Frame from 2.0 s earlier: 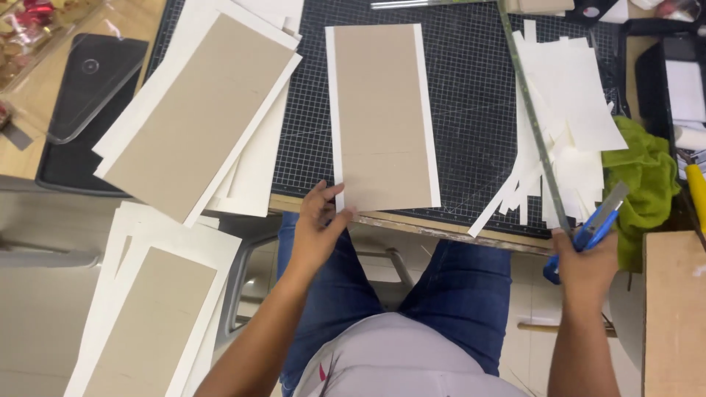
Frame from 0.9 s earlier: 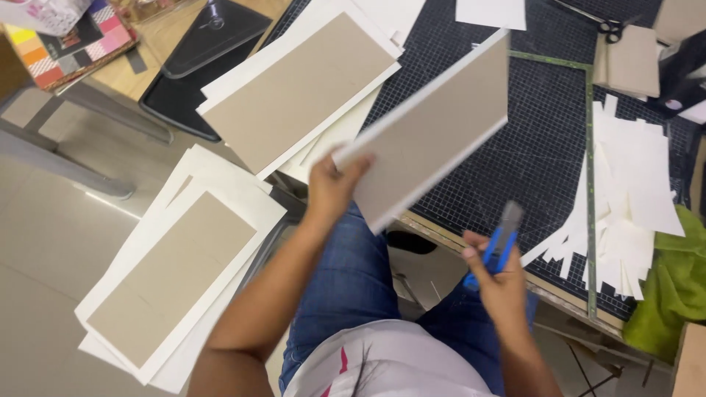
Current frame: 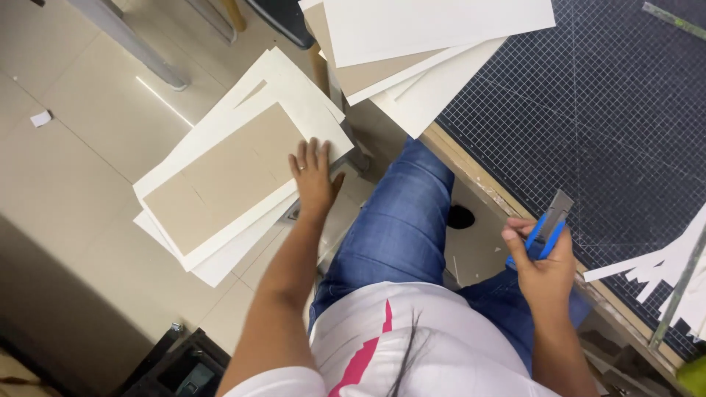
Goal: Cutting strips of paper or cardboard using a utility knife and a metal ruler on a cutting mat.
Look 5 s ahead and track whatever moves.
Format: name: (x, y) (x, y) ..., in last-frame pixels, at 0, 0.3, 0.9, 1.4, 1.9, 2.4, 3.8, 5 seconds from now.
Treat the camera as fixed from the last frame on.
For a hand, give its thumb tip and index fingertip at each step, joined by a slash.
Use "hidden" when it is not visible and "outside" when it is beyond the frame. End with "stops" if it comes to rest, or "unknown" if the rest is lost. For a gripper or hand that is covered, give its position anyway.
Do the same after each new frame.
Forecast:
blue utility knife: (543, 234) (545, 244) (570, 250) (652, 270) (672, 171) (643, 155) (670, 214) (663, 195)
cardboard panel on wide white paper: (226, 179) (229, 179) (132, 11) (543, 90) (525, 105) (519, 103) (576, 99) outside
left hand: (343, 173)/(325, 143) (336, 152)/(329, 152) (222, 95)/(211, 93) (630, 197)/(620, 195) (610, 156)/(620, 133) (609, 157)/(616, 132) (583, 167)/(603, 147) outside
right hand: (508, 232)/(527, 230) (508, 240)/(527, 244) (532, 245)/(550, 247) (633, 268)/(643, 258) (658, 178)/(693, 154) (629, 170)/(656, 144) (637, 232)/(662, 221) (626, 181)/(651, 187)

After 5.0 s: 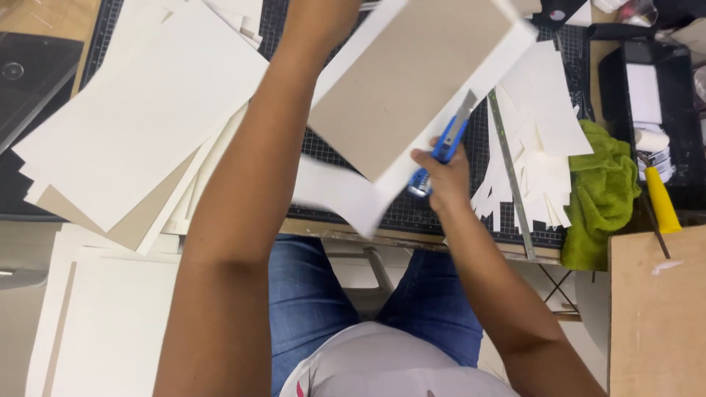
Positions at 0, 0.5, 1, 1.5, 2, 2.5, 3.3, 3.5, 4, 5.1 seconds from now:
blue utility knife: (446, 144) (372, 182) (361, 178) (385, 209) (405, 251) (591, 199) (534, 192) (460, 178) (404, 124) (414, 197)
cardboard panel on wide white paper: (410, 77) (398, 86) (397, 88) (399, 93) (403, 92) (406, 85) (317, 134) (295, 139) (281, 142) (278, 141)
wide white paper strip: hidden hidden hidden (322, 168) (343, 214) (543, 145) (554, 141) stops
left hand: (363, 10)/outside (332, 134)/(334, 111) (335, 137)/(333, 111) (335, 136)/(334, 111) (354, 193)/(349, 165) (333, 114)/(309, 79) (212, 98)/(214, 97) (232, 67)/(222, 34) (380, 133)/(379, 110) (386, 131)/(379, 104)
right hand: (414, 151)/(436, 142) (369, 198)/(366, 162) (368, 206)/(361, 174) (400, 242)/(385, 207) (376, 256)/(392, 255) (544, 186)/(576, 194) (508, 197)/(526, 200) (451, 200)/(465, 174) (401, 145)/(409, 111) (414, 222)/(416, 189)

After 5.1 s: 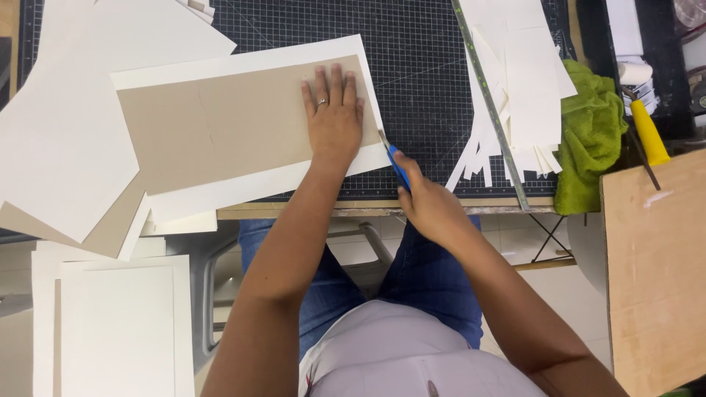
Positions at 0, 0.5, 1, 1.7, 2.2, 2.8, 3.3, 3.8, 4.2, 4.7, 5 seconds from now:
blue utility knife: (397, 165) (427, 201) (318, 58) (360, 137) (347, 172) (372, 195) (393, 216) (397, 205) (367, 222) (594, 120) (538, 155)
cardboard panel on wide white paper: (248, 125) (251, 125) (255, 123) (389, 65) (380, 66) (384, 75) (382, 70) (382, 70) (382, 70) (383, 65) (386, 73)
thin white paper strip: hidden hidden hidden hidden hidden (312, 133) (303, 135) (338, 210) (333, 212) (560, 88) (549, 96)
left hand: (361, 100)/(350, 72) (358, 100)/(353, 84) (265, 176)/(245, 160) (310, 108)/(316, 92) (308, 122)/(306, 97) (311, 125)/(306, 96) (311, 137)/(296, 102) (346, 187)/(343, 161) (329, 183)/(338, 158) (351, 84)/(329, 41) (347, 124)/(326, 89)
right hand: (400, 191)/(398, 156) (425, 224)/(419, 184) (333, 84)/(330, 58) (349, 163)/(359, 140) (355, 197)/(343, 158) (362, 211)/(343, 170) (389, 239)/(398, 190) (365, 224)/(387, 213) (336, 242)/(356, 231) (550, 122)/(583, 123) (511, 171)/(537, 170)

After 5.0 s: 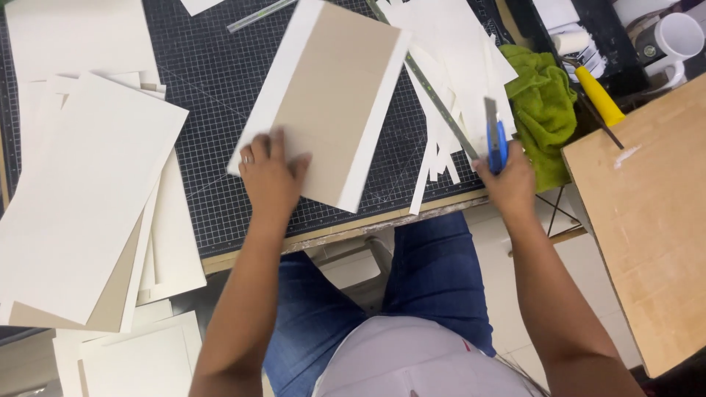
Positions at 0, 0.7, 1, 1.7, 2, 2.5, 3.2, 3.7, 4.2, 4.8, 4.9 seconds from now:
blue utility knife: (495, 143) (500, 180) (494, 179) (464, 190) (414, 197) (408, 222) (362, 94) (317, 42) (314, 43) (328, 83) (337, 107)
L-shaped metal ruler: (432, 94) (432, 94) (416, 92) (385, 99) (340, 109) (339, 125) (346, 135) (344, 127) (343, 124) (346, 131) (348, 131)
cardboard panel on wide white paper: (328, 105) (322, 125) (287, 122) (287, 123) (287, 124) (285, 125) (283, 127) (287, 131) (287, 128) stops
left hand: (305, 158)/(278, 132) (398, 151)/(387, 116) (365, 156)/(349, 115) (354, 139)/(340, 105) (339, 120)/(327, 90) (359, 142)/(340, 101) (347, 136)/(335, 102) (334, 112)/(313, 49) (333, 109)/(313, 62) stops
right hand: (475, 164)/(500, 157) (476, 203)/(498, 191) (472, 203)/(499, 191) (430, 218)/(451, 197) (393, 221)/(408, 203) (382, 245)/(402, 229) (356, 112)/(365, 87) (317, 54)/(315, 26) (316, 54)/(311, 27) (332, 97)/(326, 70) (342, 123)/(338, 93)

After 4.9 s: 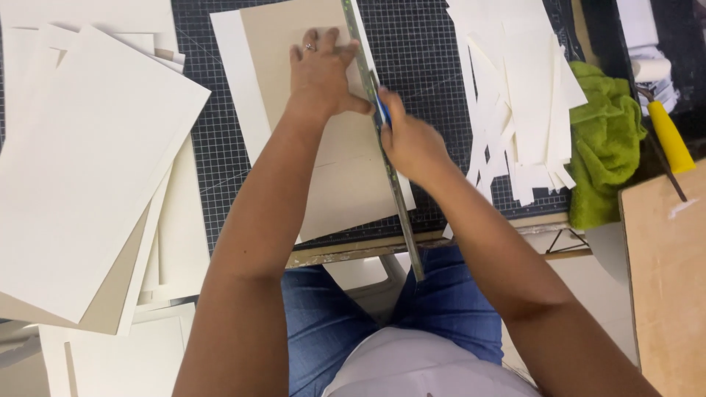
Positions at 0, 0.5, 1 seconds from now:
blue utility knife: (382, 108) (409, 207) (416, 233)
L-shaped metal ruler: (381, 130) (380, 133) (383, 145)
left hand: (370, 112)/(356, 43) (368, 109)/(372, 98) (386, 159)/(372, 88)
right hand: (384, 128)/(384, 92) (410, 229)/(410, 192) (418, 257)/(418, 220)

